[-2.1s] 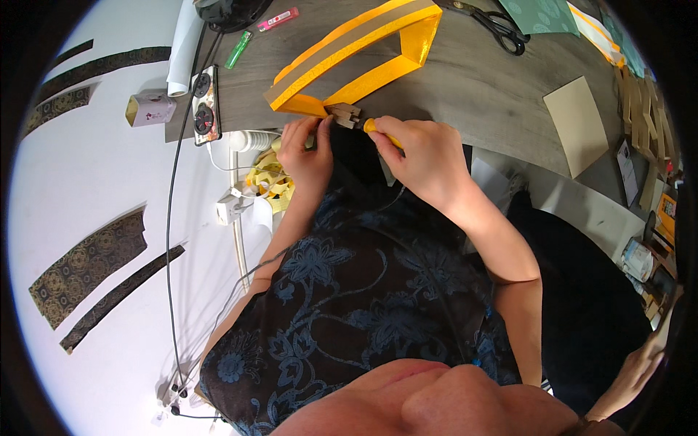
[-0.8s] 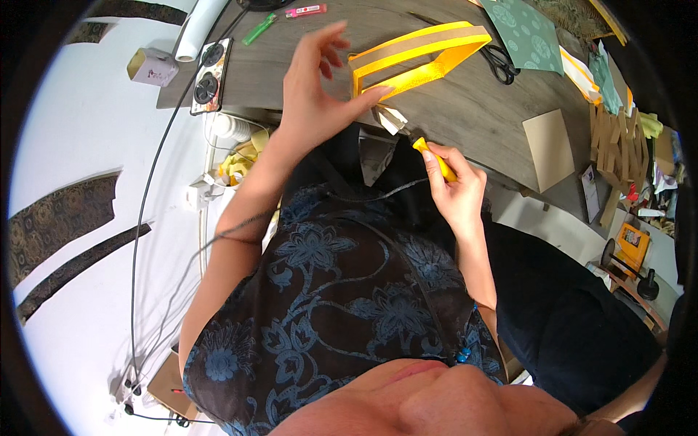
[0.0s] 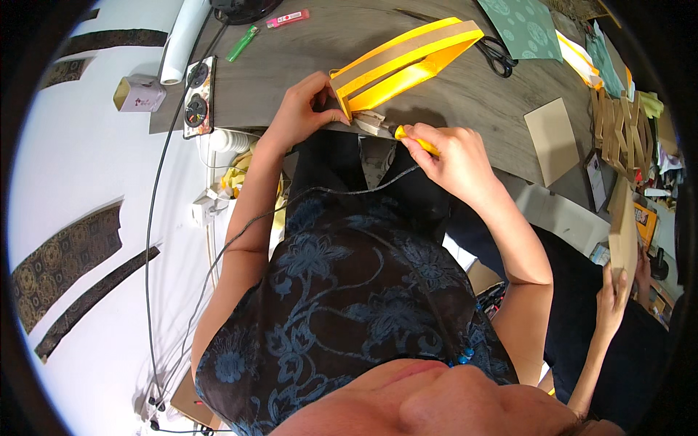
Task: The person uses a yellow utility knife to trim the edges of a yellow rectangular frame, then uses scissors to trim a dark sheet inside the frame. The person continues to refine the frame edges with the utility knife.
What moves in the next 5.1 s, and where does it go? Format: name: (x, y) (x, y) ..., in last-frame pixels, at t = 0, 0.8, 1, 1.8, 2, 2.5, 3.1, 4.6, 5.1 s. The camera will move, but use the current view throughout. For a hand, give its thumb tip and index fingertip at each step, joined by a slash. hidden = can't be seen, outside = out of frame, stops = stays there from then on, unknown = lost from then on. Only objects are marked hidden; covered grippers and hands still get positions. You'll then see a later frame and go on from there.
yellow rectangular frame: (404, 65) (397, 68) (392, 66) (394, 63) (401, 66) (404, 68) (403, 63) (375, 94) (355, 51)
yellow-handled mini iron tool: (400, 132) (391, 124) (390, 122) (392, 122) (399, 130) (402, 126) (419, 120) (113, 66) (121, 92)
left hand: (349, 119)/(332, 96) (346, 119)/(330, 89) (344, 120)/(334, 91) (341, 120)/(341, 111) (344, 121)/(342, 108) (343, 121)/(343, 110) (346, 125)/(343, 106) (368, 142)/(367, 128) (365, 126)/(371, 109)
right hand: (408, 144)/(411, 135) (398, 136)/(401, 128) (395, 133)/(410, 128) (399, 125)/(413, 126) (404, 134)/(420, 138) (405, 129)/(417, 130) (429, 123)/(437, 125) (109, 67)/(115, 57) (133, 99)/(129, 82)

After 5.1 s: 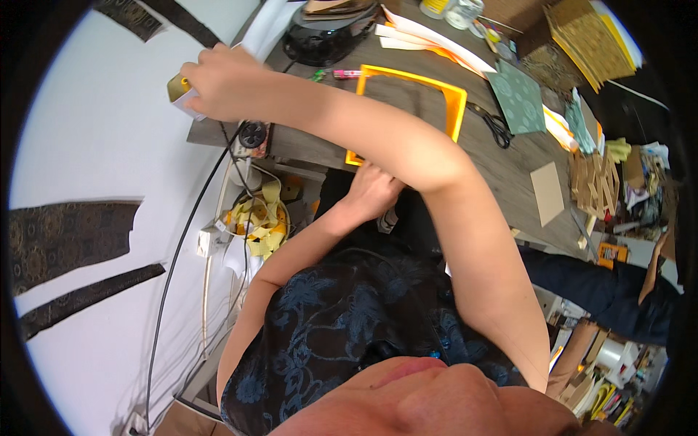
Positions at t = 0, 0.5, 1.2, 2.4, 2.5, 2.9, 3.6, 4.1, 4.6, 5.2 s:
yellow rectangular frame: (408, 118) (428, 130) (433, 171) (426, 180) (424, 181) (435, 185) (439, 192) (436, 197) (438, 196) (429, 171)
left hand: (406, 181)/(413, 168) (458, 187)/(462, 169) (397, 156)/(384, 118) (392, 167)/(381, 131) (392, 168)/(383, 133) (403, 172)/(394, 135) (405, 178)/(395, 143) (403, 178)/(393, 141) (404, 178)/(394, 141) (395, 156)/(383, 125)
right hand: (203, 93)/(203, 74) (476, 140)/(477, 113) (409, 140)/(401, 140) (430, 139)/(426, 128) (428, 141)/(425, 129) (402, 146)/(394, 135) (404, 150)/(398, 141) (403, 152)/(395, 143) (406, 153)/(394, 144) (415, 147)/(413, 137)

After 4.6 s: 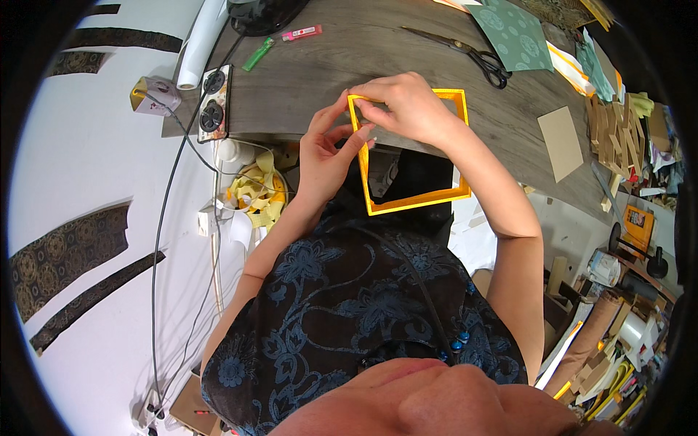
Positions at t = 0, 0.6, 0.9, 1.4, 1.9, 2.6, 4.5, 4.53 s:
yellow rectangular frame: (411, 149) (403, 122) (409, 119) (405, 118) (398, 114) (398, 114) (397, 120) (397, 120)
large black scissors: (472, 52) (472, 52) (472, 52) (472, 52) (473, 56) (467, 57) (412, 72) (411, 70)
left hand: (367, 133)/(350, 93) (359, 110)/(342, 79) (365, 107)/(348, 75) (357, 99)/(347, 81) (351, 109)/(355, 95) (347, 110)/(339, 105) (351, 107)/(336, 75) (351, 107)/(334, 76)
right hand: (362, 105)/(349, 97) (381, 96)/(381, 86) (373, 85)/(368, 84) (377, 86)/(372, 88) (509, 77)/(499, 57) (496, 94)/(495, 76) (390, 115)/(403, 103) (389, 117)/(400, 104)

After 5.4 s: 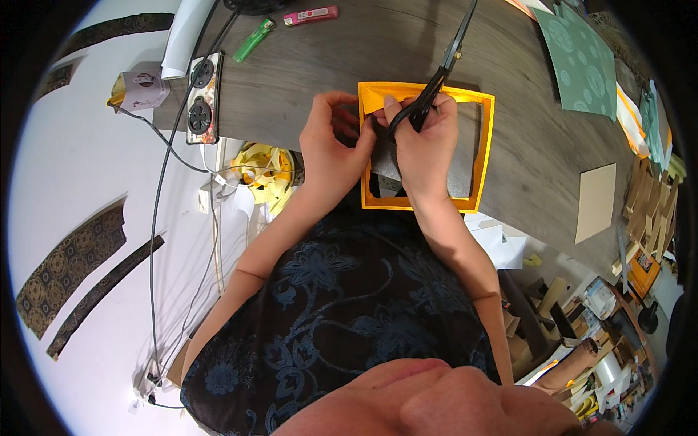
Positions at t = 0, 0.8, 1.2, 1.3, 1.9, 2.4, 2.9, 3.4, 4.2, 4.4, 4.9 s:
large black scissors: (443, 72) (435, 226) (421, 206) (420, 204) (418, 202) (418, 201) (419, 201) (421, 199) (455, 186) (455, 175) (446, 158)
left hand: (368, 123)/(351, 100) (361, 123)/(366, 111) (361, 124)/(367, 111) (361, 125)/(368, 112) (363, 126)/(369, 113) (363, 127)/(369, 114) (363, 128)/(369, 115) (363, 127)/(369, 115) (359, 106)/(361, 96) (356, 84)/(362, 78) (378, 73)/(381, 69)
right hand: (387, 99)/(414, 98) (449, 278)/(442, 254) (432, 255)/(420, 234) (430, 252)/(418, 232) (426, 250)/(416, 228) (424, 248)/(417, 228) (422, 248)/(418, 227) (425, 244)/(419, 226) (449, 244)/(468, 212) (458, 234)/(477, 201) (459, 224)/(471, 185)

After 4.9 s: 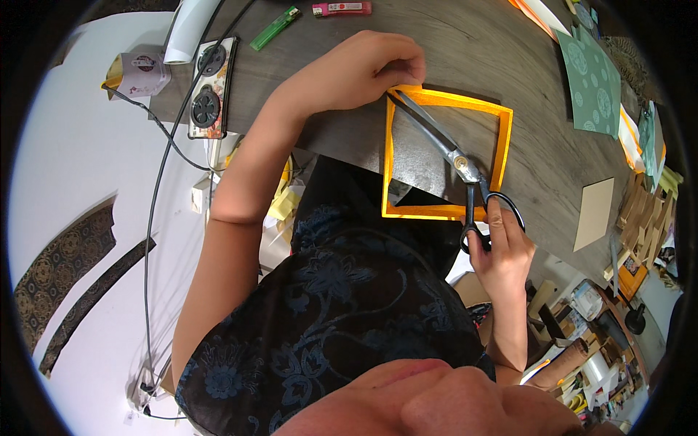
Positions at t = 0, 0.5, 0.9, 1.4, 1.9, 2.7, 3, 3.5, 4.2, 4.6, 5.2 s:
yellow rectangular frame: (446, 154) (446, 153) (446, 152) (447, 152) (446, 152) (446, 152) (443, 153) (360, 99) (375, 100) (321, 95) (353, 95)
yellow-handled mini iron tool: (112, 81) (112, 81) (112, 81) (112, 81) (112, 81) (112, 81) (112, 81) (112, 81) (123, 71) hidden (487, 182)
large black scissors: (465, 168) (464, 168) (466, 170) (466, 171) (467, 170) (544, 153) (549, 130) stops
left hand: (409, 78)/(413, 74) (425, 84)/(414, 81) (432, 88)/(420, 83) (432, 91)/(425, 87) (434, 85)/(428, 82) (323, 175)/(317, 171) (387, 136)/(374, 138) (392, 60)/(405, 55) (412, 161)/(405, 142) (339, 165)/(340, 143) (364, 157)/(384, 145)
right hand: (473, 233)/(490, 197) (471, 233)/(486, 196) (475, 234)/(486, 198) (473, 235)/(484, 200) (474, 233)/(485, 198) (519, 192)/(541, 180) (539, 168)/(555, 158) (550, 96)/(550, 82) (118, 63)/(127, 54) unknown

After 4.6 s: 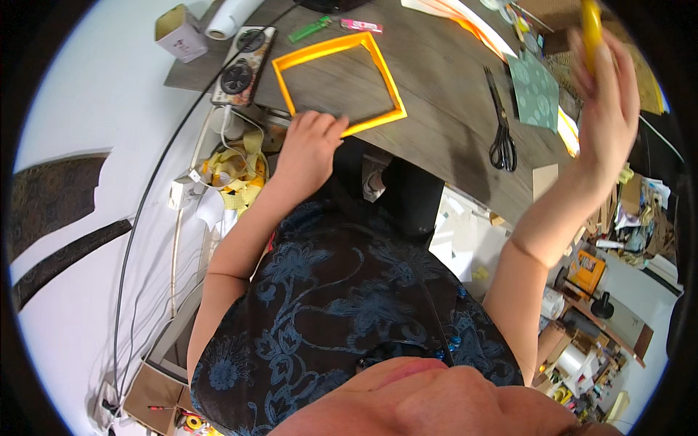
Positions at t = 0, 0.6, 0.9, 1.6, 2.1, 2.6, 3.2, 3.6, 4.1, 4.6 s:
yellow rectangular frame: (338, 85) (361, 90) (360, 89) (364, 87) (376, 87) (389, 99) (350, 98) (420, 140) (372, 119) (383, 126)
yellow-handled mini iron tool: (591, 22) (461, 156) (454, 145) (473, 142) (477, 167) (453, 151) (445, 145) (459, 152) (486, 92) (458, 71)
left hand: (344, 143)/(346, 126) (362, 141)/(382, 130) (363, 141)/(381, 131) (336, 96)/(316, 93) (320, 93)/(283, 72) (367, 106)/(353, 88) (401, 91)/(391, 90) (404, 93)/(404, 90) (401, 94)/(393, 88) (386, 94)/(383, 86)
right hand: (599, 51)/(584, 33) (468, 162)/(471, 156) (457, 153)/(462, 146) (476, 149)/(475, 145) (475, 177)/(471, 171) (454, 158)/(456, 156) (445, 153)/(449, 152) (450, 150)/(453, 149) (447, 101)/(455, 93) (415, 77)/(435, 65)

